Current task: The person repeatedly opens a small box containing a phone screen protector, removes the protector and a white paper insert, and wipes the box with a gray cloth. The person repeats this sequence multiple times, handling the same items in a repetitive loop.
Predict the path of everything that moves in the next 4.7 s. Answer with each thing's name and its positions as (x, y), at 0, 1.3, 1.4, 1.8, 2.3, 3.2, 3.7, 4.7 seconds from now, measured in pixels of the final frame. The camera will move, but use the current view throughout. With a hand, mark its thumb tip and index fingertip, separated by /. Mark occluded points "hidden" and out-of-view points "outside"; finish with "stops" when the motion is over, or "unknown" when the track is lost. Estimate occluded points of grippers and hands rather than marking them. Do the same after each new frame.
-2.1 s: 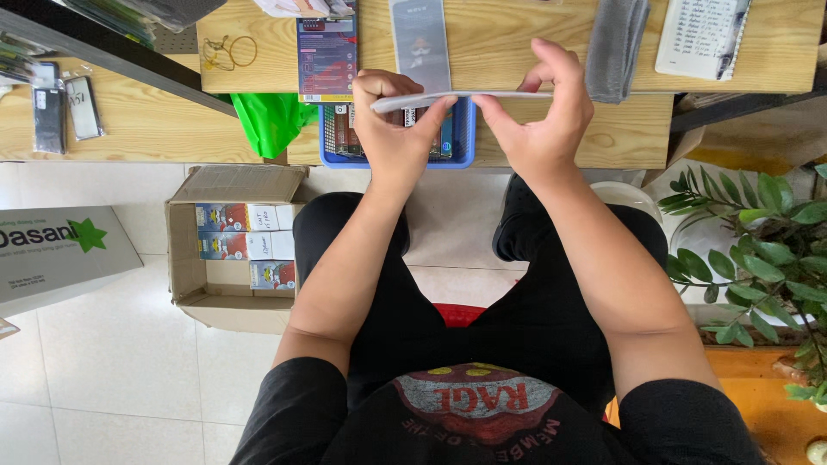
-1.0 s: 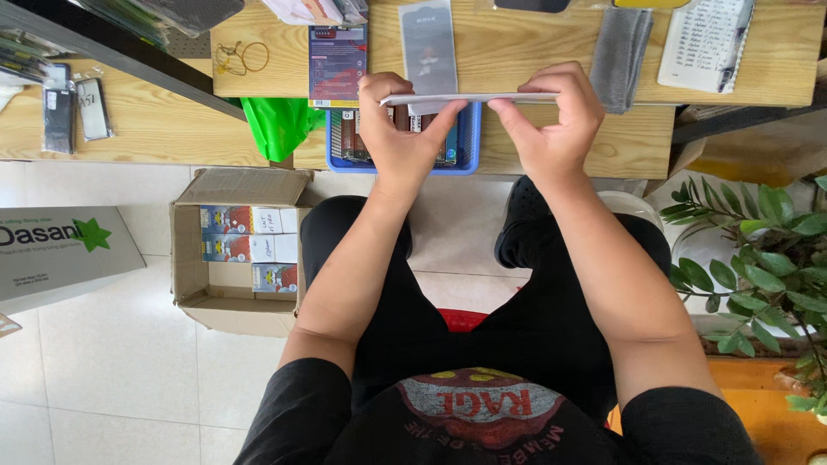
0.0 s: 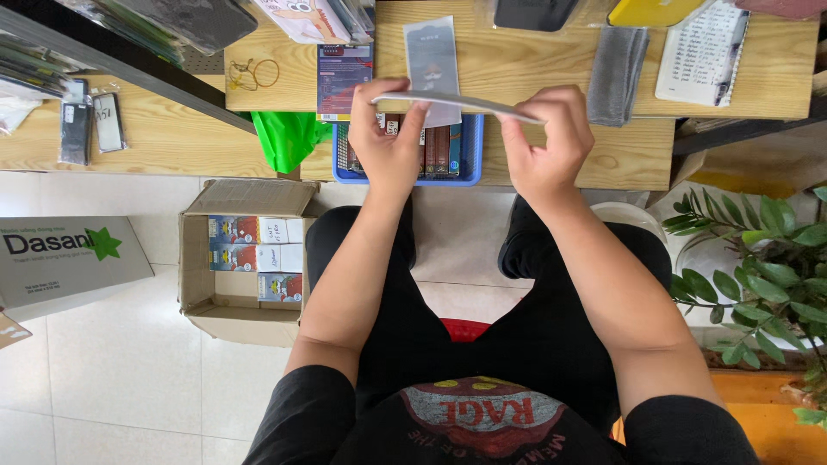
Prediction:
screen protector in frosted sleeve: (459, 102) (525, 70) stops
Weva printed tempered glass protector: (432, 67) (432, 67) (432, 67) (432, 67) (433, 68) (440, 87) (405, 131) (420, 102)
white translucent protector sleeve: (432, 70) (432, 70) (432, 70) (432, 70) (433, 69) (440, 90) (406, 140) (424, 137)
left hand: (421, 97)/(401, 87) (457, 131)/(443, 108) (453, 130)/(440, 110) (456, 131)/(442, 112) (435, 123)/(417, 112) (423, 130)/(420, 118) (363, 95)/(448, 86) (381, 91)/(467, 94)
right hand: (504, 103)/(518, 112) (545, 84)/(552, 77) (521, 89)/(553, 54) (522, 116)/(516, 81) (519, 113)/(515, 83) (449, 138)/(448, 140) (439, 183)/(431, 182) (486, 159)/(480, 147)

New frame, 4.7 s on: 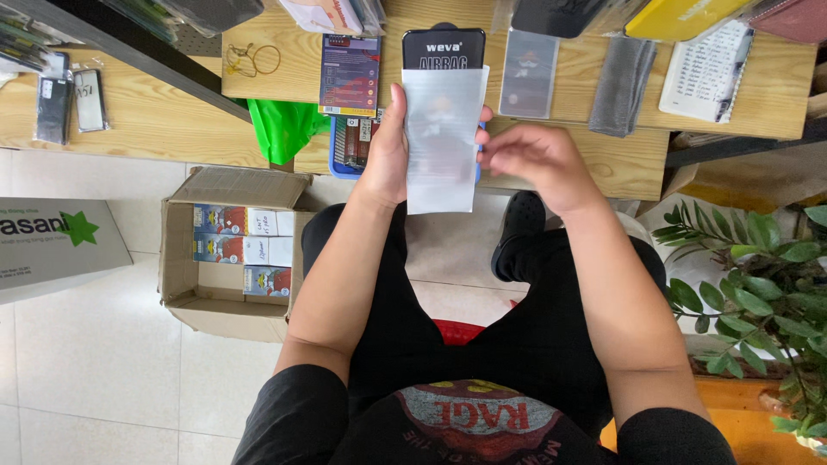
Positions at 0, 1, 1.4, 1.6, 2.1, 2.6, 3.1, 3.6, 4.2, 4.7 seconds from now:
Weva printed tempered glass protector: (442, 103) (611, 120) (506, 175) (494, 184) (475, 165) (462, 153) (476, 160) (442, 137) (462, 153) (428, 130)
white translucent protector sleeve: (443, 139) (507, 224) (490, 202) (484, 197) (467, 168) (456, 157) (466, 164) (435, 145) (453, 157) (420, 139)
left hand: (393, 87)/(480, 96) (507, 171)/(568, 199) (472, 137)/(541, 147) (464, 128)/(535, 141) (436, 121)/(508, 102) (421, 97)/(500, 105) (450, 117)/(497, 122) (397, 93)/(476, 102) (427, 106)/(490, 90) (380, 86)/(447, 63)
right hand: (493, 163)/(486, 149) (718, 74)/(664, 31) (567, 112)/(522, 98) (548, 125)/(505, 110) (562, 84)/(558, 135) (527, 126)/(530, 114) (515, 158)/(523, 86) (446, 230)/(426, 170) (500, 176)/(512, 95) (427, 249)/(403, 192)

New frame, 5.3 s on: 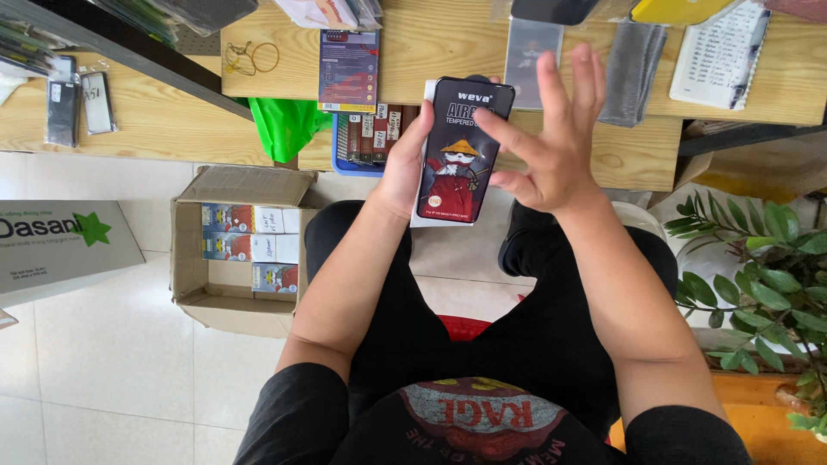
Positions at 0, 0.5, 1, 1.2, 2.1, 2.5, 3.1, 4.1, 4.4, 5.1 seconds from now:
Weva printed tempered glass protector: (463, 150) (469, 149) (427, 124) (415, 118) (458, 144) (472, 156) (475, 162) (466, 151) (467, 151) (457, 147)
white translucent protector sleeve: (454, 155) (460, 155) (420, 134) (408, 126) (449, 149) (462, 159) (466, 164) (457, 154) (458, 155) (450, 148)
left hand: (428, 100)/(488, 91) (432, 103)/(497, 105) (377, 80)/(434, 46) (362, 73)/(417, 35) (413, 97)/(482, 72) (436, 106)/(506, 118) (445, 113)/(509, 113) (419, 106)/(486, 80) (419, 101)/(489, 80) (416, 88)/(476, 71)
right hand: (499, 185)/(476, 113) (475, 179)/(475, 96) (415, 247)/(394, 188) (414, 262)/(387, 207) (448, 224)/(419, 160) (507, 171)/(513, 83) (475, 192)/(451, 110) (507, 153)/(515, 64) (510, 161)/(516, 74) (504, 178)/(497, 94)

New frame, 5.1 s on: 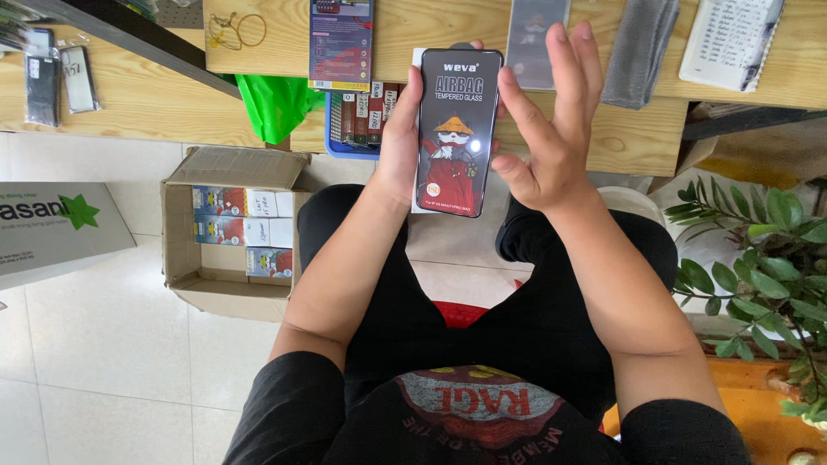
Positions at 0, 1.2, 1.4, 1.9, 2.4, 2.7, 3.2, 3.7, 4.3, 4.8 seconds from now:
Weva printed tempered glass protector: (456, 132) (412, 95) (409, 92) (413, 96) (416, 103) (419, 107) (413, 101) (418, 103) (439, 103) (450, 116)
white translucent protector sleeve: (448, 133) (408, 103) (403, 99) (408, 102) (411, 107) (413, 110) (408, 107) (404, 108) (423, 112) (429, 114)
left hand: (413, 67)/(478, 49) (358, 47)/(431, 32) (353, 47)/(418, 17) (356, 56)/(390, 28) (359, 60)/(392, 41) (363, 65)/(391, 48) (358, 61)/(388, 46) (361, 57)/(382, 38) (407, 53)/(415, 34) (426, 55)/(440, 37)
right hand: (506, 166)/(500, 75) (478, 217)/(453, 149) (480, 218)/(454, 156) (480, 213)/(459, 150) (445, 226)/(423, 164) (442, 228)/(417, 166) (480, 202)/(456, 144) (455, 226)/(430, 168) (484, 219)/(440, 169) (497, 214)/(446, 173)

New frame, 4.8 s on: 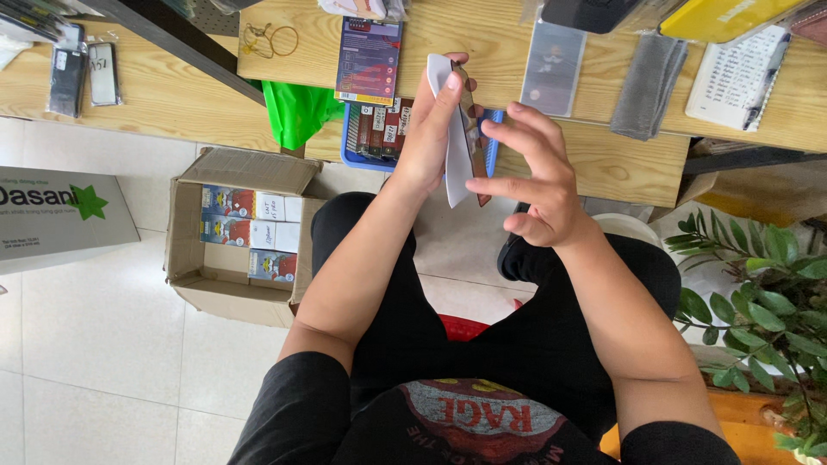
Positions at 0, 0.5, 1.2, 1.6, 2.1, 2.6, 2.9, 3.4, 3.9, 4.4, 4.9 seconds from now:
Weva printed tempered glass protector: (472, 134) (508, 165) (516, 150) (516, 142) (580, 134) (570, 136) stops
white translucent protector sleeve: (452, 130) (487, 156) (492, 142) (490, 142) (444, 110) (449, 114) (452, 118) (457, 119) stops
left hand: (455, 76)/(467, 61) (522, 160)/(513, 91) (522, 187)/(499, 72) (532, 184)/(502, 74) (451, 92)/(449, 55) (449, 90)/(457, 69) (454, 91)/(459, 68) (457, 93)/(462, 68) (460, 94)/(465, 72) stops
right hand: (516, 228)/(467, 186) (554, 172)/(504, 127) (568, 139)/(530, 88) (535, 147)/(528, 81) (667, 94)/(607, 33) (650, 90)/(587, 39) (643, 98)/(580, 44) (642, 94)/(580, 44) (646, 92)/(581, 43) (641, 97)/(575, 61) (644, 95)/(576, 64)

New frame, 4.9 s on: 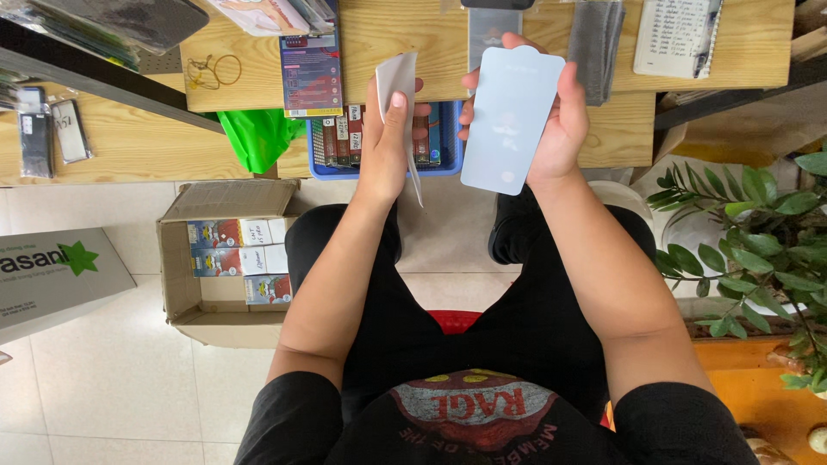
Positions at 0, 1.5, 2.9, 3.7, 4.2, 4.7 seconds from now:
Weva printed tempered glass protector: (513, 120) (433, 146) (438, 146) (439, 147) (438, 147) (426, 139)
white translucent protector sleeve: (404, 121) (418, 152) (422, 152) (422, 152) (423, 152) (415, 147)
left hand: (397, 94)/(407, 72) (387, 118)/(462, 95) (391, 117)/(466, 100) (391, 117)/(470, 105) (389, 116)/(469, 103) (383, 109)/(434, 63)
right hand: (570, 64)/(503, 44) (523, 75)/(542, 128) (501, 98)/(503, 105) (500, 89)/(496, 116) (495, 90)/(494, 116) (605, 41)/(619, 32)

